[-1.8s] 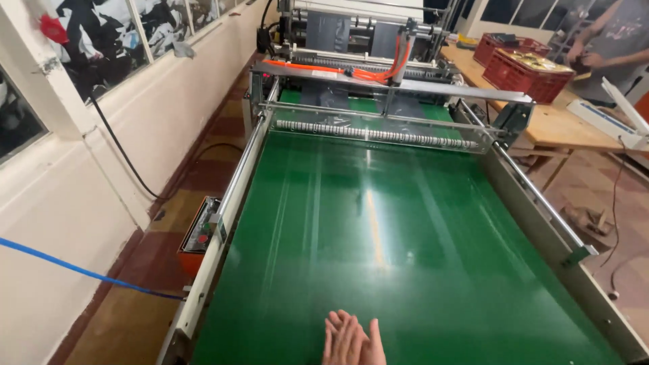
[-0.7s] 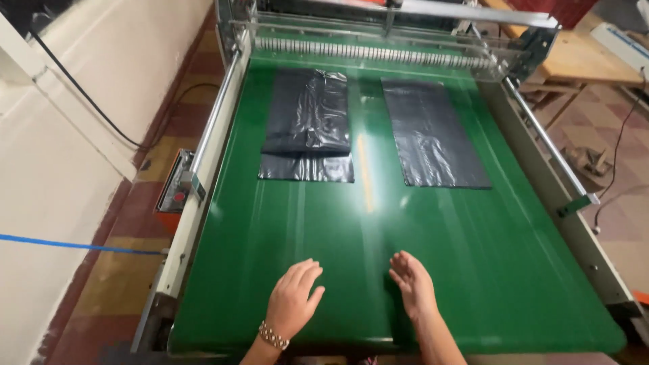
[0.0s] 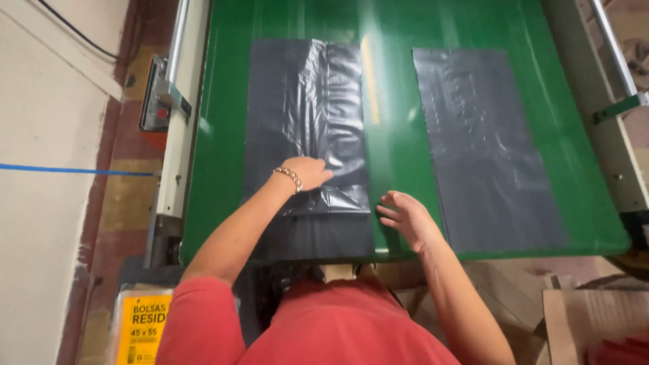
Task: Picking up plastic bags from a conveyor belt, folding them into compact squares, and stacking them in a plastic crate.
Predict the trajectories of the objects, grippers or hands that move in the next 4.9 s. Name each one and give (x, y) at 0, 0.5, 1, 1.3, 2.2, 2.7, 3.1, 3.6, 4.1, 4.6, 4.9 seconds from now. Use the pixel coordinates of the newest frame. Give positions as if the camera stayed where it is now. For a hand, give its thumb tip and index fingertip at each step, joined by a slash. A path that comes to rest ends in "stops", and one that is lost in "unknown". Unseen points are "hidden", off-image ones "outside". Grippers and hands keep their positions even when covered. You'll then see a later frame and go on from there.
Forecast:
black plastic bag: (307, 147) (307, 152) (310, 155) (307, 155) (316, 135) (322, 129) (311, 143) (313, 159) (307, 164) (331, 182) (332, 187)
left hand: (331, 172)/(318, 172) (332, 270)/(327, 252) (349, 264)/(345, 225) (306, 253)/(306, 224) (276, 104)/(271, 100) (289, 105)/(276, 97) (235, 118)/(272, 133) (308, 160)/(297, 135) (274, 194)/(266, 181) (300, 160)/(310, 191) (310, 179)/(296, 183)
right hand: (393, 194)/(387, 193) (374, 211)/(385, 195) (357, 206)/(364, 215) (368, 233)/(382, 203) (372, 103)/(373, 110) (349, 108)/(357, 95) (365, 157)/(360, 152) (326, 184)/(328, 160) (330, 179)/(343, 145) (338, 210)/(335, 213) (353, 208)/(348, 207)

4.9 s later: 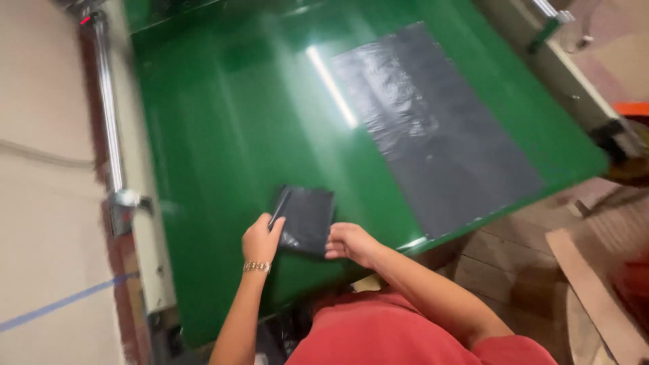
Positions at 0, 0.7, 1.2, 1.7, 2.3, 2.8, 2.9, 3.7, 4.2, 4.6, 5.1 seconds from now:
black plastic bag: (434, 130) (418, 128) (427, 147) (405, 146) (405, 151) (410, 163) (405, 166) (437, 172) (444, 170) (448, 163) (322, 207)
left hand: (283, 220)/(273, 228) (453, 250)/(445, 209) (433, 227)/(421, 231) (360, 96)/(353, 103) (388, 107)/(373, 104) (342, 139)/(368, 140) (341, 151)/(355, 150) (444, 190)/(431, 191) (436, 150)/(420, 150) (428, 171)/(421, 163) (291, 206)/(276, 211)
right hand: (333, 231)/(328, 231) (506, 175)/(520, 173) (539, 176)/(524, 177) (461, 57)/(445, 88) (424, 90)/(425, 81) (475, 148)/(471, 143) (476, 153)/(471, 149) (439, 203)/(430, 195) (467, 179)/(467, 178) (454, 175)/(460, 156) (329, 213)/(335, 202)

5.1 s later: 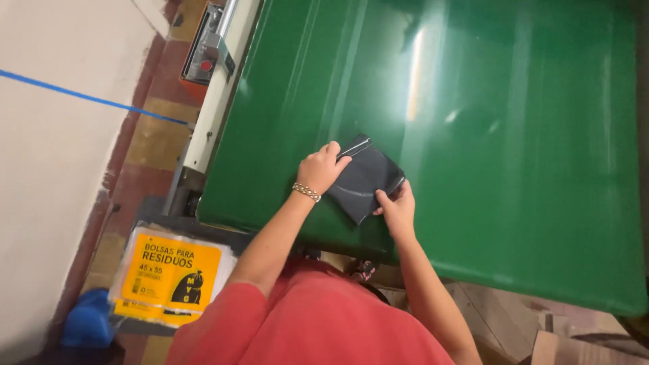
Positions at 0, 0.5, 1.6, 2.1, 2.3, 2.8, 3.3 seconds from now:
black plastic bag: (363, 178) (361, 185) outside outside outside outside outside
left hand: (350, 161)/(334, 156) (355, 167)/(346, 155) outside outside outside outside outside
right hand: (378, 191)/(389, 185) (377, 194)/(412, 164) outside outside outside outside outside

